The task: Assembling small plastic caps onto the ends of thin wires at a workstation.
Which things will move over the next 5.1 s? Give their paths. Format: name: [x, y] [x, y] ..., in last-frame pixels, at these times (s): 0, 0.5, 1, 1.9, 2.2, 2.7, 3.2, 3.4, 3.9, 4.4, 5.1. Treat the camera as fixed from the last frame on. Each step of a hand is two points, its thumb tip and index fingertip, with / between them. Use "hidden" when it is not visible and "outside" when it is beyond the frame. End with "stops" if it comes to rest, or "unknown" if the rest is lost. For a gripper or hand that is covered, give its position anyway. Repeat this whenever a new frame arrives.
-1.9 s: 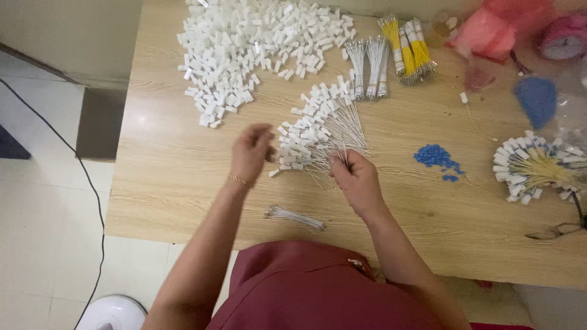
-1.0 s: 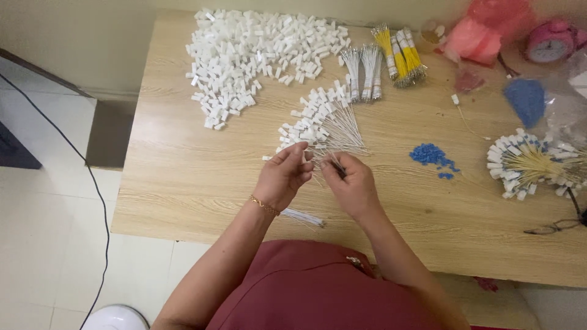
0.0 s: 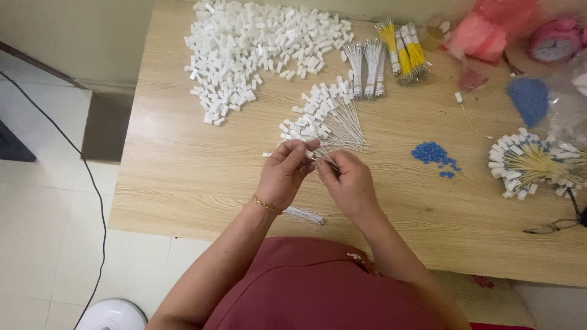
small bunch of white wires: [331, 163] [325, 159] [317, 155] [332, 152] [330, 161] [331, 166] [327, 165] [325, 165] [318, 156] [321, 143] [324, 159]
white plastic cap: hidden hidden hidden hidden [298, 149] [304, 156] [307, 161] [307, 161] [307, 154] hidden hidden
left hand: [302, 147]/[303, 146] [305, 149]/[306, 144] [304, 146]/[306, 142] [240, 128]/[239, 124] [295, 150]/[296, 143] [295, 154]/[300, 150] [300, 158]/[305, 154] [301, 158]/[304, 154] [303, 152]/[304, 149] [236, 117]/[237, 110] [304, 156]/[308, 150]
right hand: [320, 163]/[322, 164] [320, 159]/[320, 160] [314, 156]/[315, 160] [322, 153]/[321, 151] [319, 161]/[319, 160] [320, 166]/[321, 169] [316, 166]/[318, 168] [317, 167]/[317, 167] [314, 158]/[316, 159] [321, 149]/[319, 139] [316, 160]/[316, 159]

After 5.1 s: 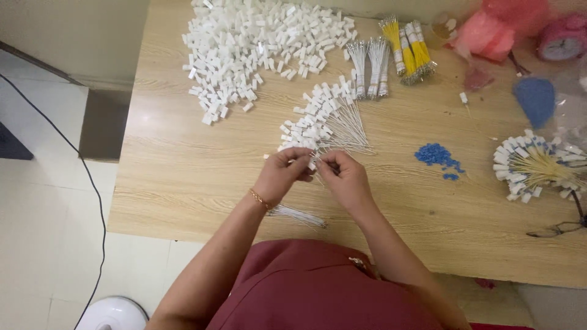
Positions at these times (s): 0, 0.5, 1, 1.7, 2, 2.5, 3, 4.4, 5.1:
small bunch of white wires: [329, 164] [332, 170] [333, 173] [329, 175] [325, 176] [328, 174] [324, 175] [325, 146] [327, 170]
left hand: [308, 159]/[312, 153] [314, 167]/[315, 163] [297, 152]/[301, 154] [297, 147]/[302, 161] [303, 150]/[304, 165] [298, 146]/[302, 161] [300, 146]/[300, 162] [250, 114]/[252, 105] [296, 155]/[298, 146]
right hand: [320, 165]/[321, 163] [323, 174]/[322, 169] [322, 172]/[326, 175] [320, 175]/[322, 176] [314, 177]/[317, 178] [318, 175]/[321, 176] [313, 173]/[314, 173] [323, 150]/[317, 143] [317, 171]/[317, 168]

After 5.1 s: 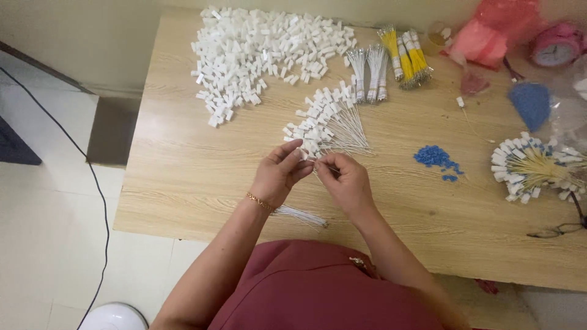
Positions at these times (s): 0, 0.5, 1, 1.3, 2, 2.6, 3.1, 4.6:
bundle of white wires with metal tips: [299, 215] [299, 215] [299, 215] [299, 215] [299, 215] [286, 212] [306, 195] [325, 169]
left hand: [299, 153]/[300, 145] [303, 151]/[306, 146] [302, 151]/[304, 147] [304, 151]/[306, 148] [277, 138]/[273, 129] [260, 201]/[256, 192] [270, 198]/[268, 186] [229, 118]/[227, 115]
right hand: [318, 166]/[319, 164] [322, 166]/[324, 167] [319, 163]/[320, 164] [318, 159]/[319, 163] [304, 162]/[310, 155] [291, 214]/[294, 208] [308, 197]/[309, 193] [313, 159]/[320, 169]

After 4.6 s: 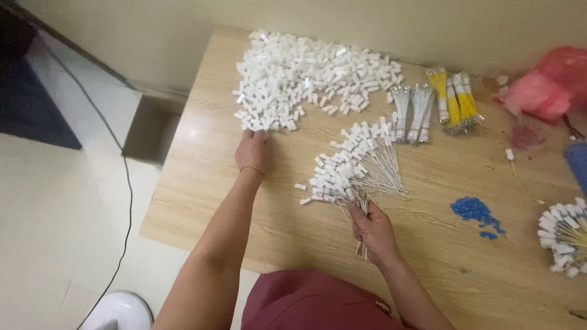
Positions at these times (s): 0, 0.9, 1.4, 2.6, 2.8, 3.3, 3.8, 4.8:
bundle of white wires with metal tips: [361, 215] [357, 217] [363, 230] [356, 220] [355, 219] [351, 209] [374, 198] [368, 194]
left hand: [266, 141]/[265, 138] [333, 206]/[335, 203] [339, 216]/[340, 217] [330, 204]/[327, 199] [330, 202]/[327, 198] [331, 198]/[331, 191] [327, 182]/[325, 175] [312, 160]/[312, 152]
right hand: [350, 203]/[355, 215] [341, 211]/[346, 219] [346, 226]/[352, 226] [350, 221]/[352, 225] [348, 217]/[350, 223] [347, 208]/[349, 210] [370, 190]/[362, 195] [359, 193]/[359, 206]

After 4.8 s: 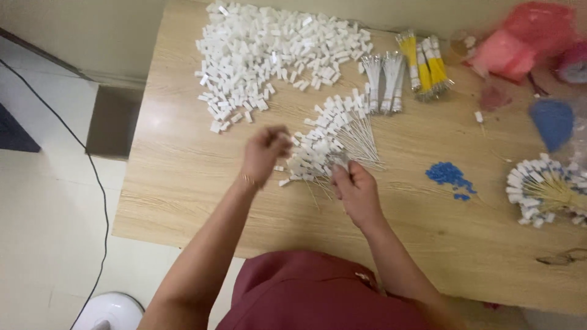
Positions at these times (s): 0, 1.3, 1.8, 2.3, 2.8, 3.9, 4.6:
bundle of white wires with metal tips: [343, 168] [349, 194] [346, 196] [343, 195] [339, 194] [369, 160] [338, 167]
white plastic cap: hidden [313, 178] [312, 177] [315, 182] [319, 185] [289, 160] [278, 148]
left hand: [284, 138]/[284, 130] [307, 178]/[309, 170] [314, 185]/[315, 168] [311, 187]/[314, 175] [315, 190]/[316, 181] [304, 159]/[304, 152] [255, 119]/[246, 118]
right hand: [334, 167]/[335, 181] [333, 189]/[339, 201] [331, 194]/[335, 208] [332, 197]/[338, 208] [329, 197]/[338, 207] [361, 159]/[353, 161] [331, 166]/[332, 170]

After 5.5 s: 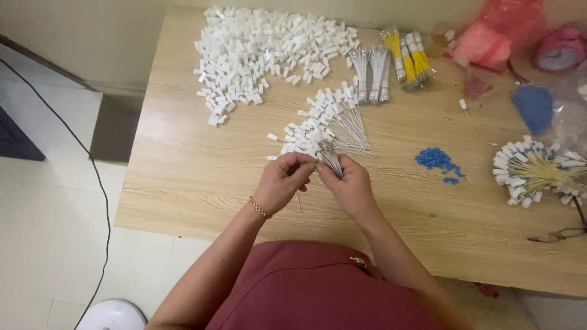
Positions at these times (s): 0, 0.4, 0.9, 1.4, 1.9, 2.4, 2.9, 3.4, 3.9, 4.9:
bundle of white wires with metal tips: [334, 164] [339, 167] [336, 166] [329, 163] [327, 163] [321, 164] [377, 127] [346, 135] [329, 157] [323, 179]
white plastic cap: hidden [310, 159] [311, 161] [313, 165] [313, 164] [312, 167] [285, 134] hidden hidden hidden
white plastic cap: hidden hidden hidden hidden hidden hidden hidden hidden [251, 126] [284, 169]
left hand: [313, 166]/[313, 161] [307, 162]/[307, 153] [305, 161]/[308, 154] [306, 165]/[308, 157] [305, 163]/[309, 156] [309, 165]/[311, 161] [295, 136]/[294, 129] [260, 99]/[254, 97] [248, 134]/[246, 131] [280, 172]/[285, 162]
right hand: [318, 166]/[323, 168] [326, 165]/[329, 174] [324, 163]/[328, 175] [325, 164]/[325, 173] [320, 168]/[323, 169] [317, 166]/[319, 170] [371, 127]/[362, 130] [342, 134]/[342, 142] [324, 159]/[324, 162] [310, 181]/[313, 184]

